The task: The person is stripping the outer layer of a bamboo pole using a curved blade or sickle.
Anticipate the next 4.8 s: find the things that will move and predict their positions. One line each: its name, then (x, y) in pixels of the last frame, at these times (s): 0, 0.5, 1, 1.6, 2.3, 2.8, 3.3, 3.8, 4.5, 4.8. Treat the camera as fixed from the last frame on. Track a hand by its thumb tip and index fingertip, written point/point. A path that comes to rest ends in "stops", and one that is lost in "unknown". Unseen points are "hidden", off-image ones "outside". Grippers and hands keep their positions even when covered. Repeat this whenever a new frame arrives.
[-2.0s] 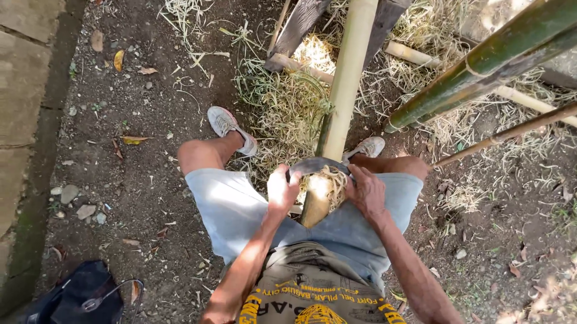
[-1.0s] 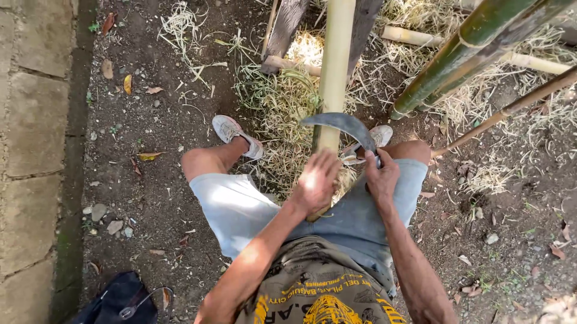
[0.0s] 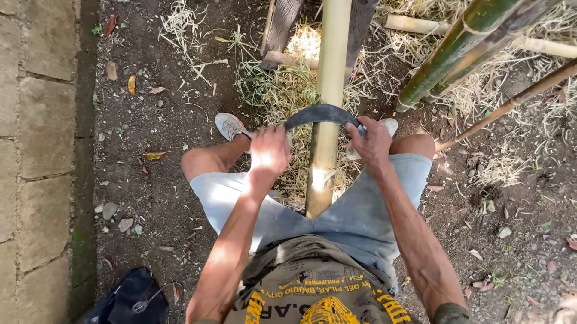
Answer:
curved dark sickle: (326, 112) (321, 134) (328, 128) (329, 139) (336, 143) (341, 123) (331, 154) (357, 136) (348, 135) (345, 142)
pale, partly peeled bamboo pole: (330, 97) (330, 97) (330, 97) (330, 97) (330, 97) (330, 97) (330, 97) (329, 83) (323, 73) (319, 84)
left hand: (286, 137)/(280, 134) (297, 143)/(294, 138) (302, 137)/(296, 133) (302, 149)/(300, 146) (312, 150)/(304, 143) (315, 132)/(311, 131) (303, 166)/(298, 159) (320, 178)/(314, 168) (322, 175)/(311, 165) (322, 165)/(300, 158)
right hand: (349, 125)/(356, 121) (340, 142)/(348, 135) (346, 135)/(353, 126) (345, 147)/(352, 138) (349, 149)/(356, 140) (352, 129)/(354, 123) (344, 162)/(349, 151) (359, 130)/(351, 137) (351, 128)/(343, 132) (352, 128)/(345, 133)

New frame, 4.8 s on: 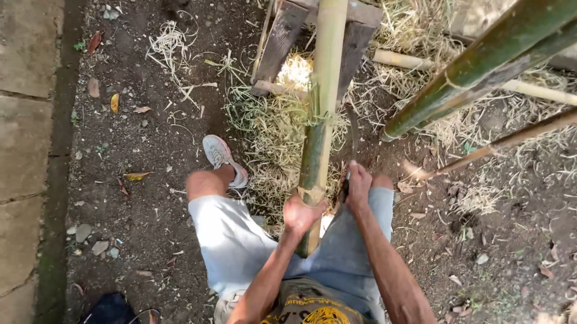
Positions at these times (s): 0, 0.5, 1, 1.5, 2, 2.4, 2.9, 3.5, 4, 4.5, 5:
curved dark sickle: (346, 176) (348, 96) (335, 105) (324, 168) (338, 145) (340, 101) (328, 181) (328, 160) (339, 135) (338, 146) (332, 174)
left hand: (324, 201)/(302, 192) (300, 145)/(286, 133) (306, 111)/(307, 111) (296, 176)/(293, 171) (310, 160)/(305, 149) (313, 115)/(308, 105) (301, 192)/(296, 181) (302, 169)/(299, 162) (313, 143)/(309, 135) (310, 156)/(308, 152) (306, 181)/(302, 176)
right hand: (353, 162)/(346, 166) (365, 121)/(364, 130) (346, 115)/(352, 114) (337, 179)/(345, 172) (352, 155)/(357, 144) (357, 110)/(364, 111) (345, 190)/(352, 183) (346, 169)/(353, 171) (357, 144)/(359, 140) (351, 154)/(355, 151) (349, 184)/(359, 185)

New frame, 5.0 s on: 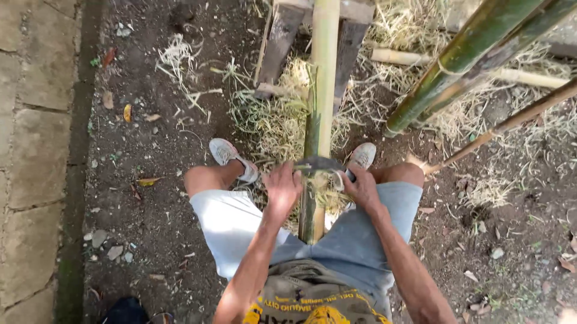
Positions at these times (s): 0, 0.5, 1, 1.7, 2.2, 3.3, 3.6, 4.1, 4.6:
curved dark sickle: (322, 164) (322, 149) (321, 105) (317, 160) (315, 103) (315, 149) (317, 169) (317, 41) (316, 109)
left hand: (296, 171)/(292, 167) (299, 162)/(295, 151) (295, 113)/(295, 109) (290, 169)/(287, 161) (289, 112)/(290, 108) (288, 157)/(287, 150) (291, 179)/(285, 172) (289, 55)/(288, 52) (291, 119)/(290, 111)
right hand: (340, 173)/(350, 174) (340, 159)/(347, 163) (341, 113)/(352, 117) (336, 169)/(346, 170) (336, 109)/(346, 117) (333, 156)/(342, 152) (338, 176)/(348, 174) (342, 52)/(356, 61) (335, 113)/(344, 108)

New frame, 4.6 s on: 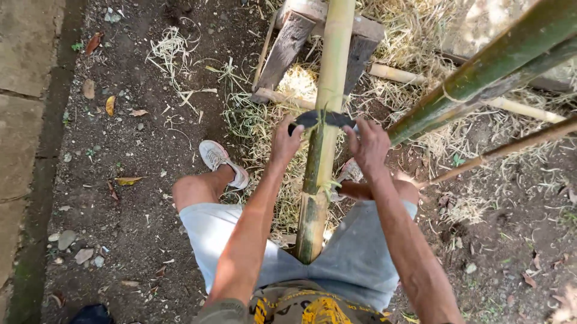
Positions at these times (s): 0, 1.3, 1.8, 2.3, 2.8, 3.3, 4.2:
curved dark sickle: (326, 118) (326, 96) (316, 178) (320, 122) (317, 110) (314, 179) (317, 111)
left hand: (300, 126)/(298, 117) (303, 107)/(301, 104) (292, 186)/(287, 179) (297, 135)/(293, 139) (295, 124)/(296, 124) (290, 188)/(284, 180) (299, 125)/(296, 120)
right hand: (347, 125)/(356, 121) (348, 103)/(354, 97) (339, 190)/(345, 180) (344, 125)/(350, 121) (339, 116)/(347, 112) (335, 188)/(342, 179) (337, 115)/(346, 109)

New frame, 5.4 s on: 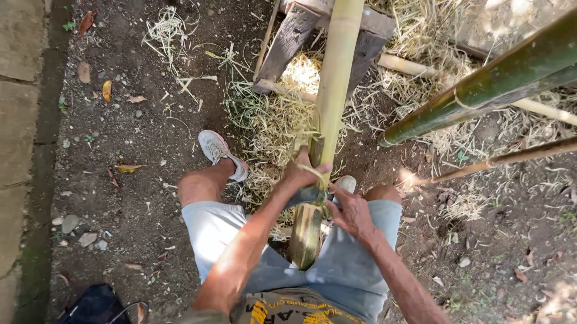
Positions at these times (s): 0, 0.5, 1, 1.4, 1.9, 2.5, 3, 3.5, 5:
curved dark sickle: (311, 194) (327, 136) (322, 160) (321, 189) (332, 108) (312, 200) (332, 125) (320, 191) (334, 85)
pale, partly peeled bamboo pole: (327, 127) (327, 141) stops
left hand: (330, 172)/(316, 157) (301, 153)/(298, 148) (297, 163)/(297, 159) (294, 198)/(293, 194) (307, 117)/(304, 117) (288, 207)/(284, 204) (307, 132)/(303, 130) (292, 199)/(288, 193) (307, 93)/(308, 92)
right hand: (327, 205)/(330, 185) (347, 148)/(353, 139) (345, 173)/(352, 166) (343, 202)/(351, 190) (353, 120)/(364, 123) (334, 213)/(344, 204) (351, 137)/(357, 133) (340, 198)/(348, 191) (357, 100)/(364, 93)

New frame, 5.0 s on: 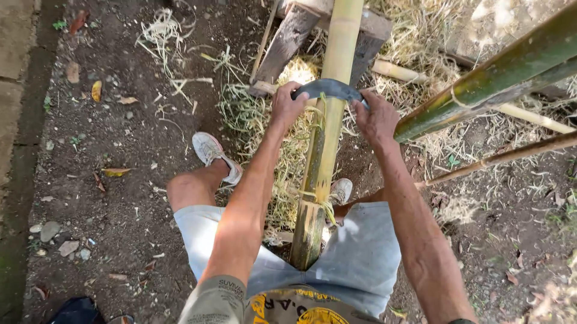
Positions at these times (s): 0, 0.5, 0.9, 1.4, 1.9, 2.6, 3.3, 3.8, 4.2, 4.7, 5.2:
curved dark sickle: (331, 87) (324, 143) (317, 197) (320, 156) (329, 87) (311, 190) (326, 135) (319, 191) (318, 194) (321, 187) (322, 190)
pale, partly peeled bamboo pole: (326, 129) (326, 129) (326, 129) (326, 129) (326, 129) (326, 129) (326, 129) (326, 129) (328, 131) (329, 129) (328, 110)
left hand: (303, 95)/(304, 94) (303, 147)/(302, 143) (291, 206)/(292, 200) (294, 160)/(293, 151) (304, 97)/(304, 97) (290, 192)/(289, 187) (306, 140)/(301, 129) (299, 198)/(297, 193) (327, 162)/(320, 149) (332, 156)/(330, 145) (332, 164)/(307, 149)
right hand: (355, 103)/(361, 96) (349, 160)/(358, 152) (341, 213)/(348, 202) (342, 171)/(345, 163) (351, 99)/(361, 102) (332, 200)/(338, 192) (347, 147)/(358, 135) (340, 207)/(347, 196) (337, 204)/(340, 187) (337, 199)/(338, 184) (331, 193)/(331, 174)

